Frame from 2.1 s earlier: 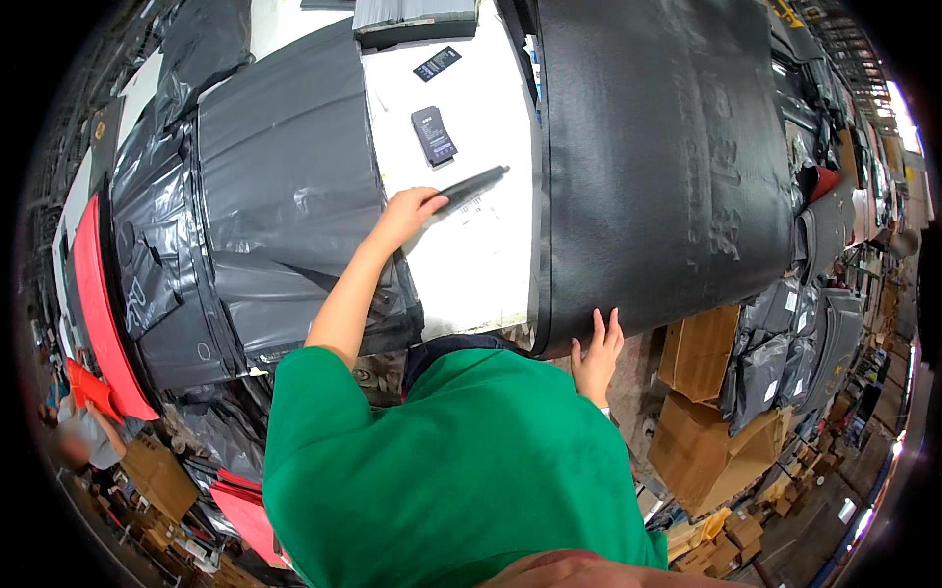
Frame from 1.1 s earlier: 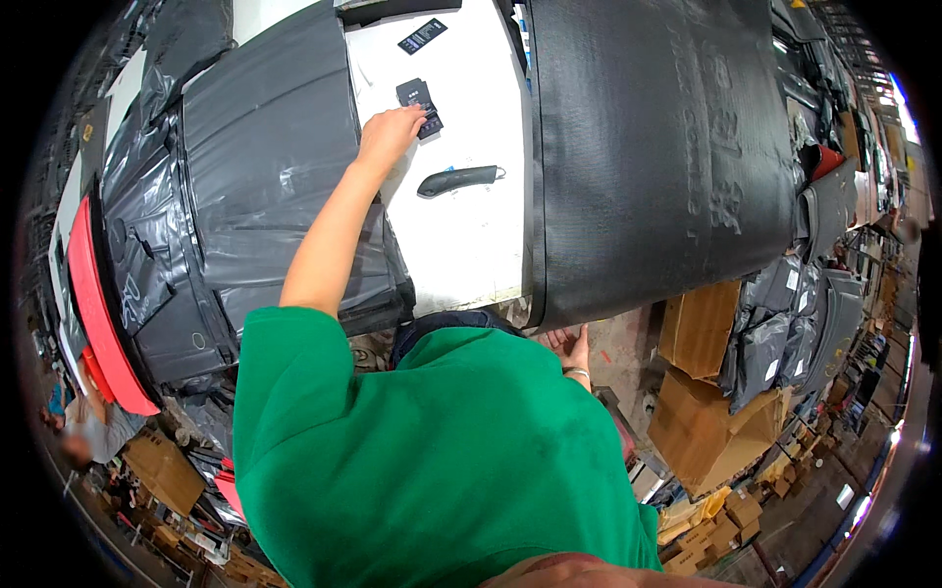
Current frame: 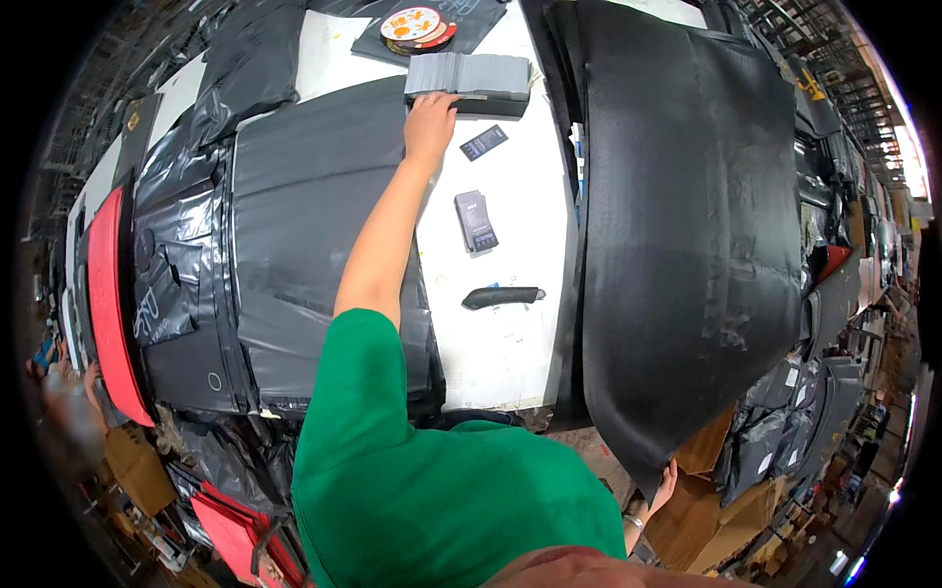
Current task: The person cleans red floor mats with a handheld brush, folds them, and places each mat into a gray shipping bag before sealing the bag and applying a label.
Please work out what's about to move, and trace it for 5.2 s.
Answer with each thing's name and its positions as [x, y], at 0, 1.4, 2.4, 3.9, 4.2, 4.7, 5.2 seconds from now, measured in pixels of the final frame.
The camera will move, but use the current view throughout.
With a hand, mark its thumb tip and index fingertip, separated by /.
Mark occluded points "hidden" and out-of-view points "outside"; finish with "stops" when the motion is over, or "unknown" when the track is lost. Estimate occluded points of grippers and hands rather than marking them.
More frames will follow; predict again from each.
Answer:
red floor mat with yellow lettering and black backing: [689, 235] [700, 231] [774, 335] [790, 405] [776, 355] [723, 329] [703, 302]
small card: hidden [522, 73] [682, 274] hidden hidden hidden hidden
left hand: [454, 112]/[456, 99] [531, 88]/[531, 75] [679, 265]/[676, 258] [673, 352]/[683, 341] [633, 402]/[630, 385] [634, 360]/[634, 359] [686, 265]/[689, 241]
right hand: [667, 469]/[671, 456] [647, 478]/[647, 468] [678, 463]/[686, 461] [791, 521]/[798, 502] [876, 333]/[863, 314] [667, 419]/[666, 403] [668, 401]/[662, 380]

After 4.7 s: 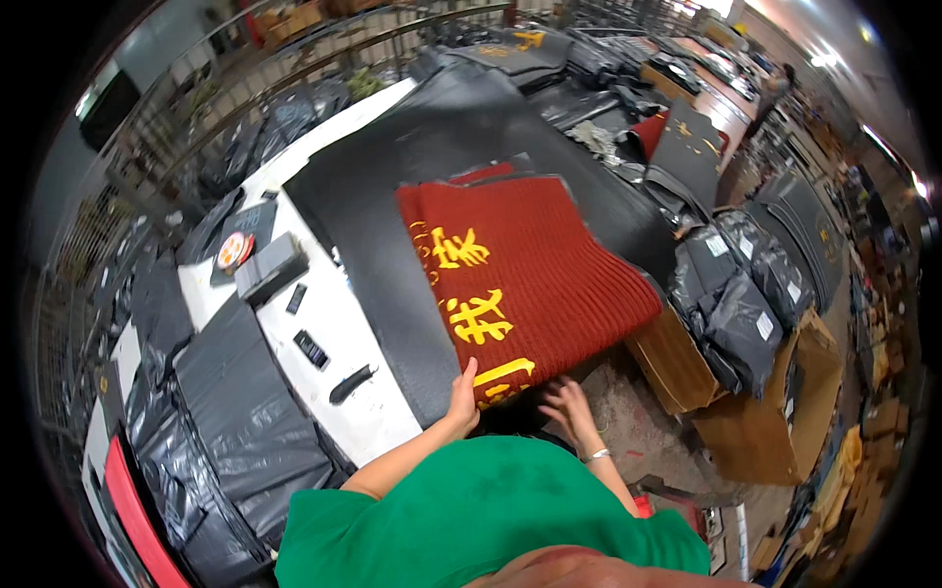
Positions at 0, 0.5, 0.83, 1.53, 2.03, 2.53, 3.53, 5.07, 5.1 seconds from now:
red floor mat with yellow lettering and black backing: [523, 279] [518, 277] [516, 288] [502, 296] [498, 307] [515, 372] [452, 485] [355, 509] [356, 507]
left hand: [473, 363]/[488, 363] [454, 268]/[450, 251] [444, 283]/[450, 274] [437, 289]/[428, 274] [430, 282]/[402, 284] [530, 450]/[524, 432] [301, 496]/[299, 477] [240, 522]/[236, 506] [240, 522]/[235, 506]
right hand: [566, 384]/[564, 374] [541, 370]/[532, 359] [550, 369]/[551, 362] [459, 339]/[457, 314] [541, 341]/[564, 322] [542, 321]/[542, 301] [474, 517]/[494, 499] [363, 487]/[380, 458] [365, 485]/[383, 457]

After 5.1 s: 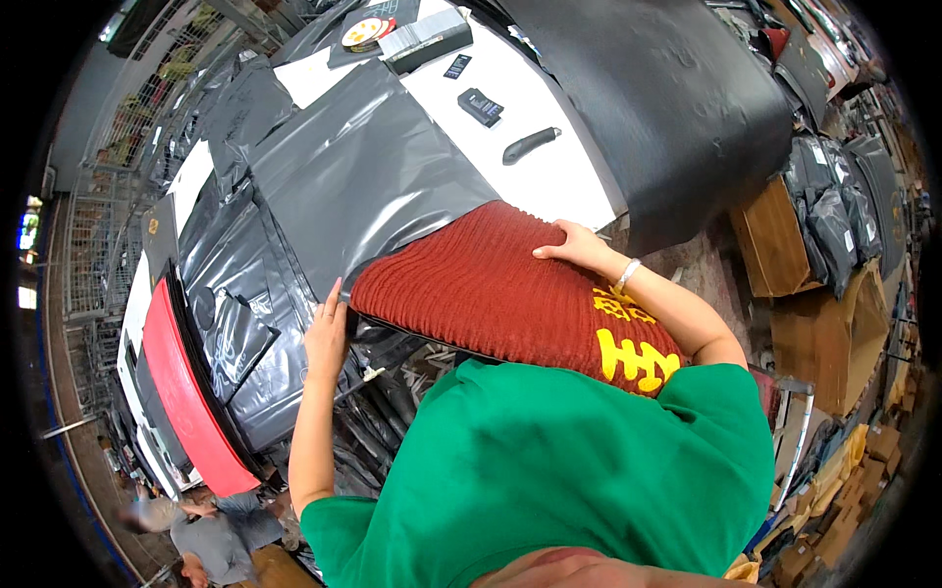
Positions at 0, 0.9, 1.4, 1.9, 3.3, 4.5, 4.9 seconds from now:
red floor mat with yellow lettering and black backing: [508, 291] [469, 216] [455, 276] [415, 253] hidden hidden hidden
gray shipping bag: [368, 184] [332, 153] [358, 167] [348, 173] [386, 218] [367, 216] [381, 218]
left hand: [339, 319]/[340, 293] [367, 258]/[382, 264] [358, 296]/[357, 295] [345, 308]/[347, 314] [497, 333]/[493, 327] [369, 352]/[374, 328] [393, 353]/[400, 353]
right hand: [536, 255]/[550, 233] [461, 126]/[479, 119] [483, 171]/[485, 166] [474, 181]/[477, 180] [536, 272]/[531, 275] [509, 231]/[485, 238] [492, 174]/[502, 180]

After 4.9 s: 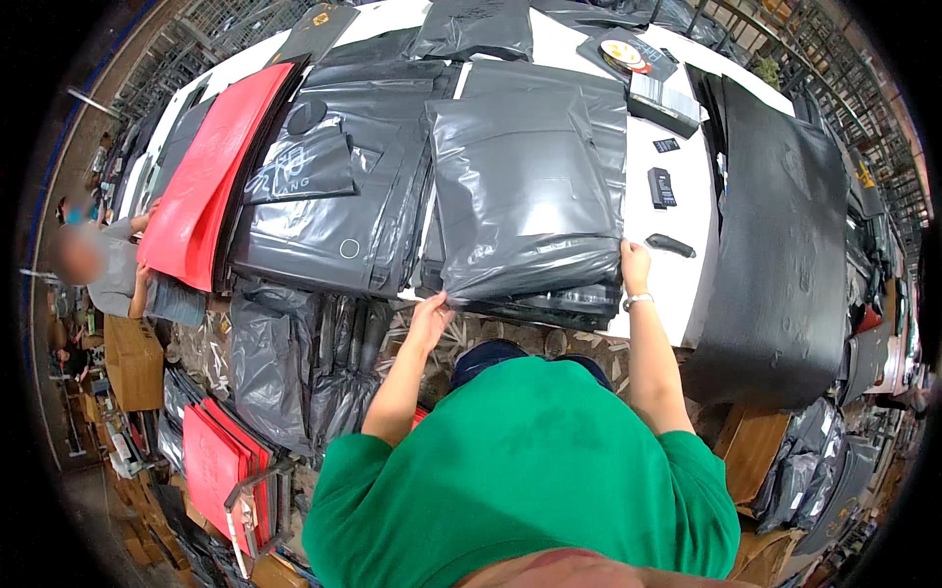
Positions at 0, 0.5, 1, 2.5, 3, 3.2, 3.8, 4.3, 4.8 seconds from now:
gray shipping bag: [523, 191] [524, 189] [527, 184] [523, 193] [523, 193] [523, 193] [523, 193] [550, 202] [759, 385]
white shipping label: hidden hidden hidden [552, 294] [544, 262] [642, 186] [551, 232] [534, 257] [707, 436]
white label backing paper: hidden hidden hidden [556, 297] [502, 292] [345, 300] hidden hidden hidden
left hand: [439, 296]/[444, 300] [447, 276]/[444, 260] [490, 252]/[464, 221] [558, 287]/[556, 291] [468, 293]/[469, 289] [366, 316]/[369, 315] [458, 240]/[451, 226] [479, 169]/[457, 150] [795, 427]/[808, 414]
right hand: [625, 239]/[626, 249] [581, 252]/[593, 229] [668, 274]/[691, 275] [582, 281]/[579, 281] [583, 241]/[572, 243] [643, 209]/[638, 210] [549, 243]/[562, 217] [596, 284]/[575, 299] [697, 449]/[689, 427]

